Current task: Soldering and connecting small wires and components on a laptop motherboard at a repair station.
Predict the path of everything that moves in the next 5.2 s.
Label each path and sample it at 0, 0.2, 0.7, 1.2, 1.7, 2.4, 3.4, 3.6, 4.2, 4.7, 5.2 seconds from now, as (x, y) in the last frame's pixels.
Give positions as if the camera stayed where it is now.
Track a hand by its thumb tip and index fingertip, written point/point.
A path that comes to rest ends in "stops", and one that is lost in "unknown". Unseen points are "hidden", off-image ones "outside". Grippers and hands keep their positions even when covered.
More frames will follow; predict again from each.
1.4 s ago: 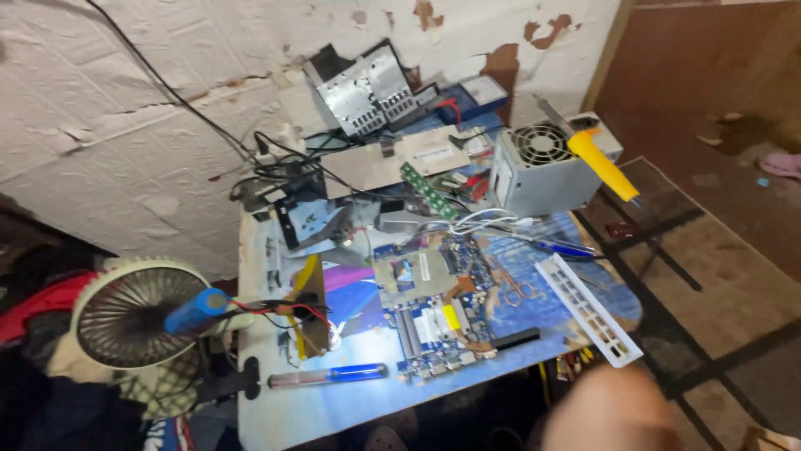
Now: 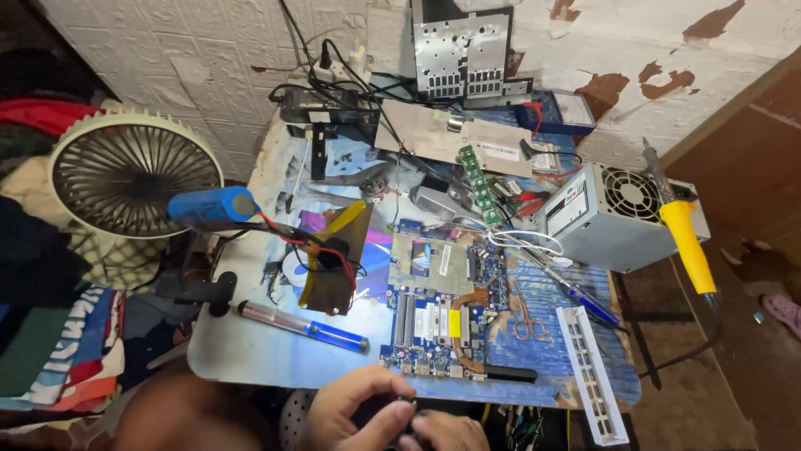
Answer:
small metal scissors: (526, 321) (526, 321) (526, 321) (526, 321) (526, 321) (526, 321) (526, 321) (526, 321) (534, 311) (542, 318) (533, 326)
small jack connector with wires: (411, 406) (414, 407) (453, 393) (483, 367) (501, 361) (503, 371) (542, 405) (543, 403) (506, 357) (509, 347) (512, 359)
left hand: (406, 405)/(410, 395) (409, 406)/(413, 393) (450, 407)/(458, 385) (484, 374)/(481, 362) (493, 360)/(498, 354) (501, 373)/(502, 367) (543, 398)/(542, 396) (539, 395)/(541, 397) (500, 364)/(507, 353) (491, 348)/(501, 361) (500, 349)/(520, 357)
right hand: (406, 436)/(415, 423) (421, 420)/(423, 408) (463, 406)/(452, 403) (488, 386)/(488, 369) (493, 385)/(504, 370) (495, 397)/(504, 378) (541, 422)/(546, 406) (544, 417)/(544, 418) (536, 326)/(544, 309) (541, 324)/(550, 303) (549, 333)/(553, 313)

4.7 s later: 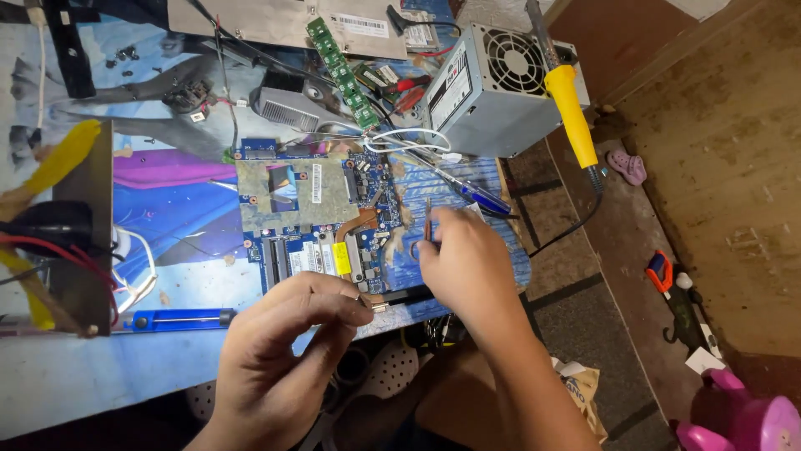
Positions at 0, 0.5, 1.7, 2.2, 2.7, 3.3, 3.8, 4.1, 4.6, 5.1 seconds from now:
small metal scissors: (427, 232) (419, 244) (421, 240) (441, 265) (441, 278) (478, 298) (394, 331) (386, 343) (393, 367) (384, 366)
small jack connector with wires: (374, 304) (381, 316) (389, 306) (394, 314) (389, 313) (374, 310) (356, 294) (353, 292) (358, 289) (363, 312)
left hand: (353, 311)/(365, 326) (364, 308)/(390, 310) (361, 320)/(387, 317) (371, 332)/(400, 330) (369, 334)/(400, 335) (370, 323)/(378, 301) (342, 310)/(347, 292) (346, 309)/(339, 295) (346, 306)/(362, 276) (352, 317)/(362, 302)
right hand: (423, 243)/(432, 215) (431, 252)/(434, 228) (432, 257)/(433, 244) (453, 299)/(455, 291) (438, 324)/(453, 288) (487, 314)/(492, 323) (396, 392)/(365, 372) (374, 404)/(374, 384) (372, 394)/(366, 369) (349, 401)/(364, 389)

